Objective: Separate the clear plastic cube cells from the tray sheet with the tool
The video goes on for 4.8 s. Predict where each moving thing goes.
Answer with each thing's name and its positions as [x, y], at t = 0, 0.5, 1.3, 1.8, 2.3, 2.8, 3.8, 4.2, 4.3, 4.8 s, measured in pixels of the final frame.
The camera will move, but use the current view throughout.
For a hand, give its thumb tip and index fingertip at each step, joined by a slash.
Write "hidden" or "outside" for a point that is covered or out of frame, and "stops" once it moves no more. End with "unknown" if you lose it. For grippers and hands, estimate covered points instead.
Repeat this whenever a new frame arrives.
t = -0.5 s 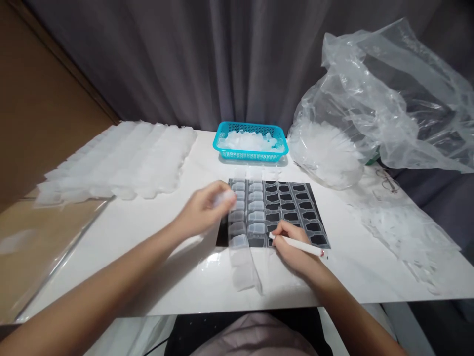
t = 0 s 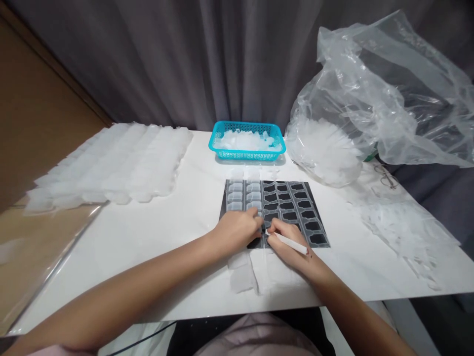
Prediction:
white pen-style craft knife: [289, 242] [297, 235] [290, 225] [286, 228] [301, 225] [295, 228] [285, 232] [284, 197] [284, 201] [281, 205]
clear plastic tray sheet: [271, 226] [268, 229] [270, 228] [269, 231] [264, 241] [264, 241] [263, 229] [266, 232] stops
bunch of translucent plastic cells: [224, 200] [227, 199] [209, 186] [198, 178] [225, 201] [227, 205] [237, 132] hidden hidden hidden
left hand: [258, 232]/[256, 227] [229, 189]/[227, 195] [259, 223]/[258, 216] [209, 173]/[207, 183] [229, 188]/[230, 203] [227, 202]/[228, 203] [243, 133]/[239, 126] [263, 170]/[260, 169] [262, 203]/[259, 196] [258, 214]/[257, 208]
right hand: [272, 236]/[274, 239] [273, 232]/[272, 230] [271, 222]/[268, 222] [270, 226]/[271, 228] [282, 211]/[280, 210] [281, 213]/[277, 212] [271, 217]/[264, 216] [266, 196]/[268, 202] [265, 199]/[267, 205] [266, 203]/[268, 210]

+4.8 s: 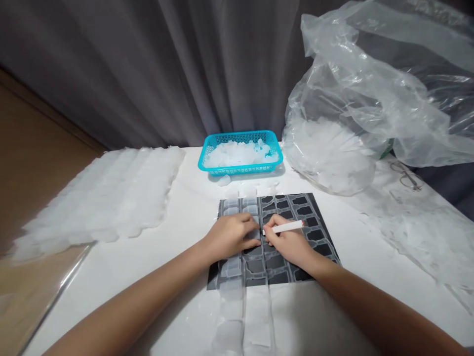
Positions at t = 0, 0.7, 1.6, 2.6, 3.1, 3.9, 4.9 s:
white pen-style craft knife: [284, 227] [284, 213] [282, 203] [280, 203] [277, 205] [275, 192] [277, 181]
bunch of translucent plastic cells: hidden hidden hidden [251, 210] [235, 193] hidden [254, 186]
left hand: [259, 241]/[258, 232] [248, 213]/[255, 209] [248, 198]/[253, 196] [256, 218]/[253, 205] [225, 184]/[226, 193] [255, 201]/[255, 196] [255, 192]/[256, 185]
right hand: [266, 228]/[270, 234] [264, 216]/[268, 221] [264, 206]/[266, 210] [261, 206]/[263, 210] [261, 210]/[265, 212] [260, 196]/[262, 199] [262, 183]/[263, 187]

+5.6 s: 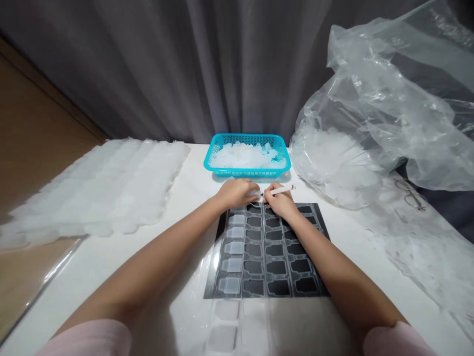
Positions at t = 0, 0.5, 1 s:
white pen-style craft knife: [279, 190] [280, 193] [271, 213]
bunch of translucent plastic cells: [255, 193] [208, 139] hidden
left hand: [256, 197]/[257, 192] [211, 133]/[209, 139] [242, 138]/[237, 134]
right hand: [267, 191]/[267, 196] [266, 193]/[267, 196] [252, 196]/[252, 199]

